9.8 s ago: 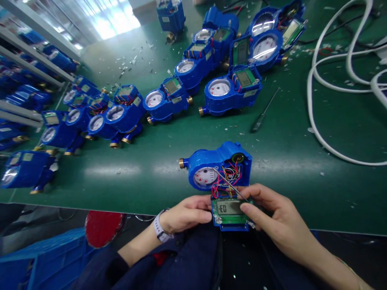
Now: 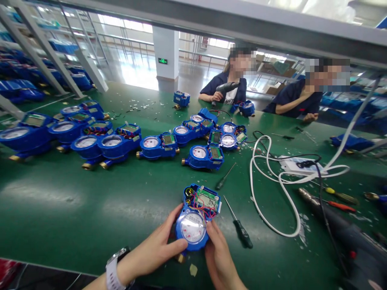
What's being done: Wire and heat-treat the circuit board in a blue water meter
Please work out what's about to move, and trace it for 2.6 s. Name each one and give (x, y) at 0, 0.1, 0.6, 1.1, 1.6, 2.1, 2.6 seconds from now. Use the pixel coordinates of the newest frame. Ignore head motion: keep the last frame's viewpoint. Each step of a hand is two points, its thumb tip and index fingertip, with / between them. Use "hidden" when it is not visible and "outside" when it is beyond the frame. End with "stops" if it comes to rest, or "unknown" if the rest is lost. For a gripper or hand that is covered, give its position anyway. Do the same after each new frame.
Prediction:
blue water meter with exposed circuit board: (197, 217) (197, 217) (196, 217) (197, 225) (196, 229) (199, 258) outside
left hand: (185, 239)/(183, 205) (185, 238)/(184, 205) (186, 239)/(185, 205) (182, 252)/(181, 209) (179, 259)/(181, 211) outside/(183, 228) outside
right hand: (208, 220)/(202, 212) (207, 221)/(201, 212) (206, 220)/(201, 212) (206, 233)/(203, 219) (204, 240)/(203, 224) (209, 280)/(210, 246) outside

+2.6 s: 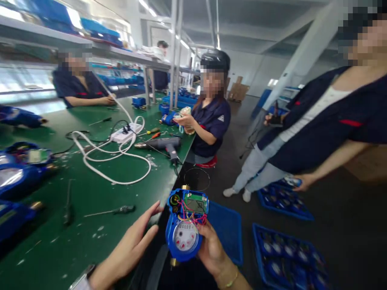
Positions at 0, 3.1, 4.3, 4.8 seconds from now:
blue water meter with exposed circuit board: (187, 225) (207, 196) hidden hidden

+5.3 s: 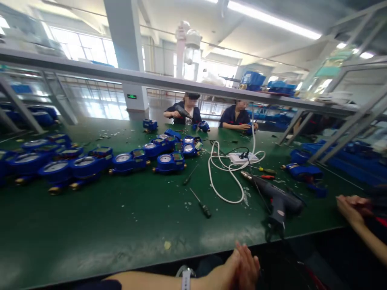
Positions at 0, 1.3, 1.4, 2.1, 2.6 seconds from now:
left hand: (242, 256)/(249, 249) (163, 222)/(164, 195) (168, 207)/(166, 188) (176, 205)/(178, 192) (171, 204)/(176, 199)
right hand: (223, 266)/(232, 243) (172, 201)/(178, 187) (168, 194)/(174, 181) (177, 228)/(176, 209) (230, 204)/(224, 198)

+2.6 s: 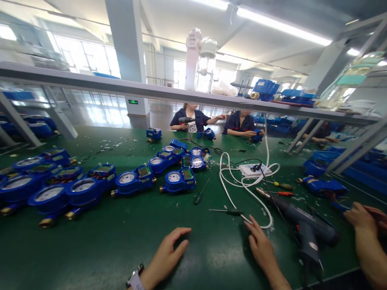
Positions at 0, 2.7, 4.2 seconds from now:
blue water meter with exposed circuit board: (179, 181) (156, 218) (168, 248)
left hand: (187, 241)/(191, 231) (144, 243)/(146, 214) (153, 273)/(156, 248)
right hand: (252, 234)/(243, 223) (212, 249)/(211, 242) (177, 257)/(185, 228)

